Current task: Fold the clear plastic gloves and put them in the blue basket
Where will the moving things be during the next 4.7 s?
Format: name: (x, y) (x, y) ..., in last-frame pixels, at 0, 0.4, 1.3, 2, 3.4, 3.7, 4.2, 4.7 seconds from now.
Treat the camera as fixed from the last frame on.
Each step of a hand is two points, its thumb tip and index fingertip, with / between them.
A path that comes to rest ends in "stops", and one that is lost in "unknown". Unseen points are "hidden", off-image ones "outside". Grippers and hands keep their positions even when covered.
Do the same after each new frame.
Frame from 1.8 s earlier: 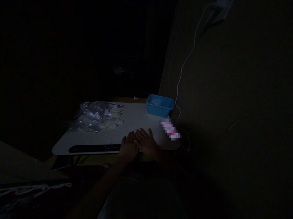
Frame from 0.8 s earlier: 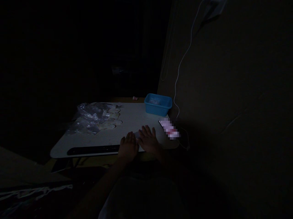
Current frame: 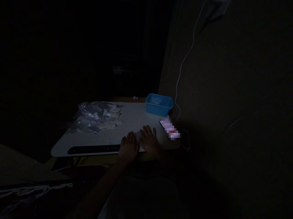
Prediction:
clear plastic glove: (138, 136) (139, 137) (140, 141) (139, 130) (139, 132) (138, 132) (138, 132) (140, 134)
left hand: (137, 143)/(135, 135) (137, 142)/(135, 134) (140, 150)/(134, 138) (137, 130)/(140, 137) (131, 134)/(133, 128) (135, 137)/(137, 129) stops
right hand: (138, 139)/(139, 131) (138, 140)/(137, 131) (145, 132)/(146, 125) (148, 130)/(147, 124) (151, 134)/(147, 128) (136, 137)/(135, 129) (137, 135)/(139, 128) (141, 131)/(138, 125)

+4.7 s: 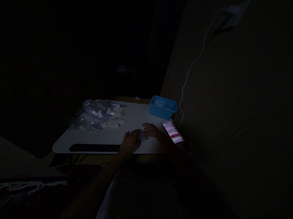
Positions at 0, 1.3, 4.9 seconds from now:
clear plastic glove: (143, 135) (140, 138) (159, 105)
left hand: (138, 139)/(141, 130) (138, 132)/(136, 137) (155, 104)/(155, 105)
right hand: (144, 133)/(141, 126) (145, 136)/(145, 138) (160, 100)/(160, 100)

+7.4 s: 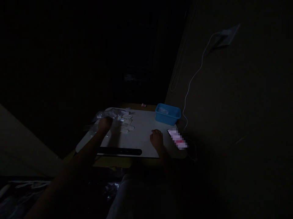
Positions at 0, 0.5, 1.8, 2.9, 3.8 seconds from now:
clear plastic glove: (111, 116) (142, 119) (150, 139) (150, 136) (152, 117)
left hand: (112, 119)/(113, 120) (137, 114)/(138, 116) (139, 129)/(139, 127) (145, 127)/(145, 125) (142, 120)/(141, 119)
right hand: (152, 135)/(151, 131) (150, 130)/(149, 122) (158, 136)/(159, 140) (157, 133)/(154, 132) (161, 123)/(161, 123)

